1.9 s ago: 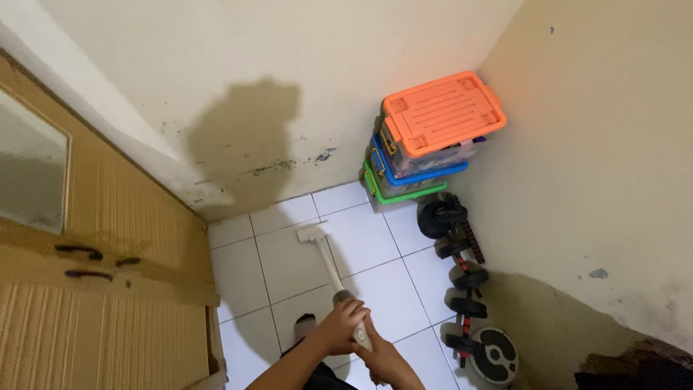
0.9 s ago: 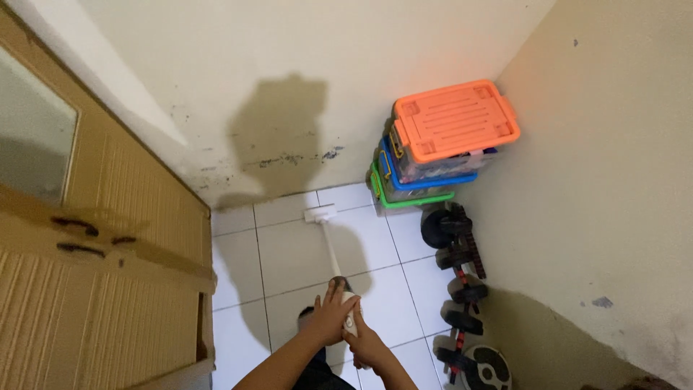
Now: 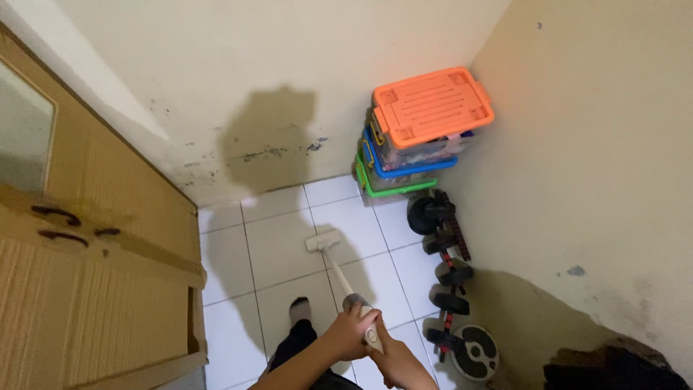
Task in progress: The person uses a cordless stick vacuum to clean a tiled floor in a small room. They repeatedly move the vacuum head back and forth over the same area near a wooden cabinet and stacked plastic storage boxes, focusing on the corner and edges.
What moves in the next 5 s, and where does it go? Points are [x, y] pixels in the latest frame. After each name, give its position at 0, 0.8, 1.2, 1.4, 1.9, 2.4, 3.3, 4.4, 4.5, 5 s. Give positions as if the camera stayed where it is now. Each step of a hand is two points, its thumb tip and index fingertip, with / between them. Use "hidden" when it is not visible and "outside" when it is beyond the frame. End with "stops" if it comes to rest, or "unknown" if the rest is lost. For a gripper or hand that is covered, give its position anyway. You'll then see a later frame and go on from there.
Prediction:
white cordless stick vacuum: [349, 291] [345, 244] [332, 211] [340, 227] [372, 312] [359, 277] [363, 242] [365, 225] [362, 215] [377, 244]
left hand: [373, 348]/[380, 316] [356, 290]/[366, 262] [347, 258]/[353, 232] [361, 282]/[365, 254] [411, 381]/[408, 338] [378, 337]/[389, 302] [383, 288]/[389, 261] [377, 269]/[384, 238] [372, 258]/[379, 226] [391, 295]/[399, 262]
right hand: [368, 348]/[376, 312] [353, 284]/[368, 261] [339, 246]/[355, 229] [350, 264]/[366, 245] [395, 369]/[403, 332] [376, 334]/[388, 304] [378, 291]/[389, 262] [375, 267]/[385, 241] [368, 252]/[380, 230] [392, 292]/[400, 265]

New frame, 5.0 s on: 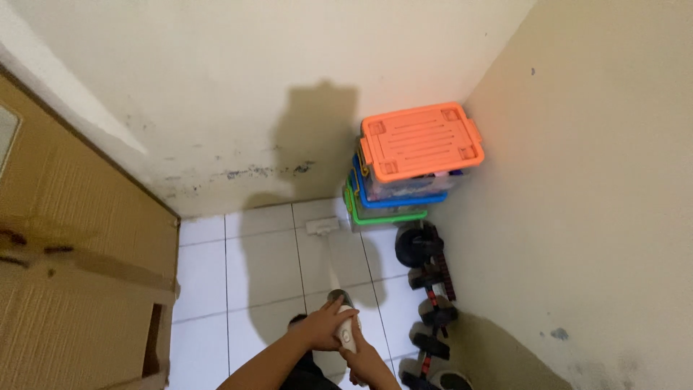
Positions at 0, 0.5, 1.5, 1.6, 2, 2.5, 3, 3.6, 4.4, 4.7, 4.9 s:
white cordless stick vacuum: [336, 289] [360, 355] [334, 249] [337, 256] [370, 326] [388, 357] [350, 267] [348, 256] [373, 384] [362, 342] [351, 304]
left hand: [343, 348]/[358, 312] outside/[393, 380] [351, 299]/[356, 271] [356, 307]/[358, 276] [403, 378]/[404, 349] outside/[422, 380] [370, 314]/[375, 291] [370, 303]/[374, 283] outside outside/[392, 367] [374, 352]/[378, 324]
right hand: [343, 346]/[358, 315] outside [339, 303]/[342, 272] [344, 314]/[345, 280] outside/[389, 356] outside [360, 319]/[362, 290] [360, 311]/[361, 280] outside outside/[380, 377] [365, 371]/[365, 334]

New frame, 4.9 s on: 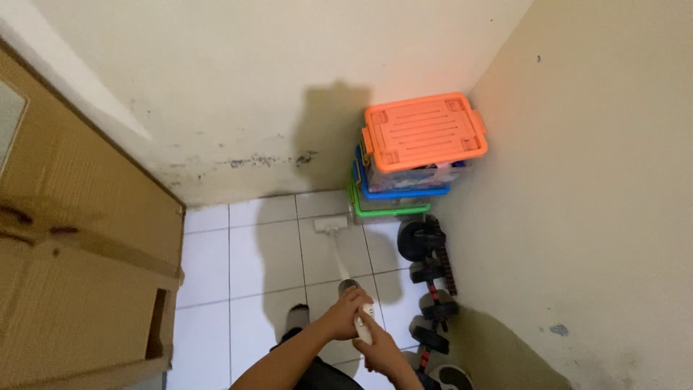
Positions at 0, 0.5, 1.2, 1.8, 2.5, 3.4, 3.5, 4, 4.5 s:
white cordless stick vacuum: [346, 281] [325, 228] [345, 343] [336, 291] [313, 251] [314, 347] [311, 324] [298, 262] [302, 336]
left hand: [368, 327]/[373, 302] [335, 271]/[345, 250] outside/[382, 348] [357, 332]/[362, 318] [330, 292]/[338, 278] outside/[349, 380] [339, 378]/[347, 355] [322, 307]/[329, 290] [336, 389]/[342, 366]
right hand: [358, 343]/[359, 309] [328, 273]/[333, 250] outside/[373, 371] [349, 357]/[355, 310] [321, 303]/[332, 271] outside/[343, 375] outside/[339, 351] [308, 319]/[322, 279] outside/[328, 363]

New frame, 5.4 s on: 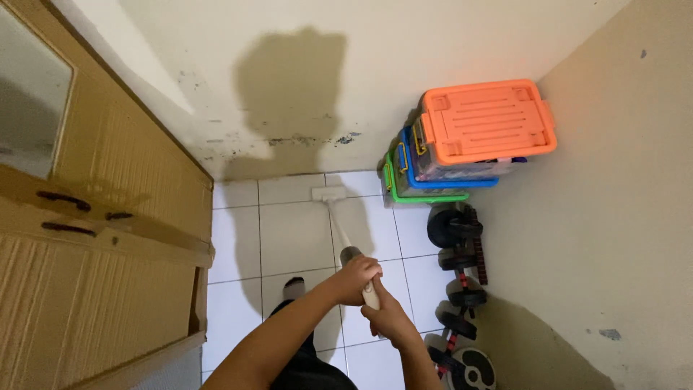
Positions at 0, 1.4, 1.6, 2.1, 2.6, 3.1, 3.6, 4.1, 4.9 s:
white cordless stick vacuum: [350, 250] [326, 258] [321, 236] [331, 318] [335, 369] [311, 281] [308, 271] [319, 363] [283, 236]
left hand: [375, 293]/[378, 281] [344, 302]/[355, 284] [335, 285]/[349, 260] [354, 362]/[363, 347] outside [340, 323]/[346, 307] [324, 314]/[340, 298] outside [307, 275]/[314, 262]
right hand: [370, 311]/[373, 270] [334, 326]/[340, 278] [327, 294]/[332, 254] outside/[353, 344] outside [322, 357]/[337, 305] [317, 339]/[331, 292] outside [280, 297]/[285, 258]

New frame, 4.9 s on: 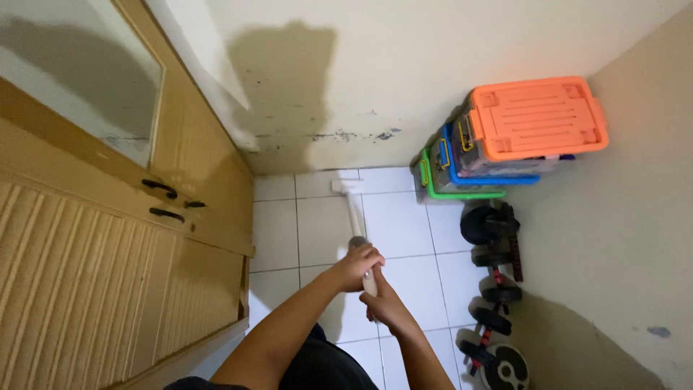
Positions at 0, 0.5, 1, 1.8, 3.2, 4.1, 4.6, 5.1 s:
white cordless stick vacuum: [357, 241] [365, 307] outside [331, 251] [344, 380] [308, 276] outside [304, 367]
left hand: [375, 280]/[382, 267] [382, 353]/[389, 338] outside [341, 293]/[355, 279] outside [321, 323]/[331, 306] outside outside
right hand: [366, 299]/[364, 262] [374, 389]/[382, 334] outside [334, 317]/[336, 278] outside [306, 349]/[324, 300] outside outside

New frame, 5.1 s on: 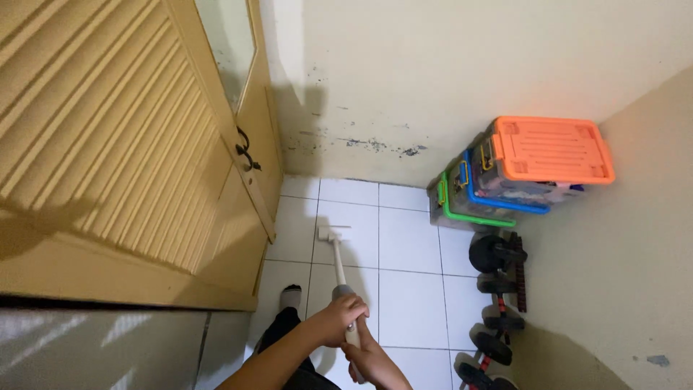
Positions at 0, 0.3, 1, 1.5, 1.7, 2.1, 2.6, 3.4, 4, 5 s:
white cordless stick vacuum: [341, 286] [337, 227] [339, 251] [338, 292] [333, 276] [322, 216] [321, 223] [325, 277] [323, 205] [322, 309]
left hand: [350, 349]/[366, 319] [343, 280]/[360, 256] [354, 300]/[364, 280] [355, 336]/[366, 318] [351, 315]/[358, 305] [337, 251]/[344, 241] [330, 267]/[342, 247] [344, 318]/[349, 304] [332, 251]/[345, 231] [343, 352]/[352, 333]
right hand: [342, 343]/[353, 306] [339, 268]/[353, 242] [344, 300]/[356, 268] [340, 351]/[345, 309] [335, 334]/[338, 290] [321, 255]/[333, 229] [318, 262]/[329, 238] [327, 333]/[342, 296] [323, 241]/[335, 220] [334, 365]/[347, 322]

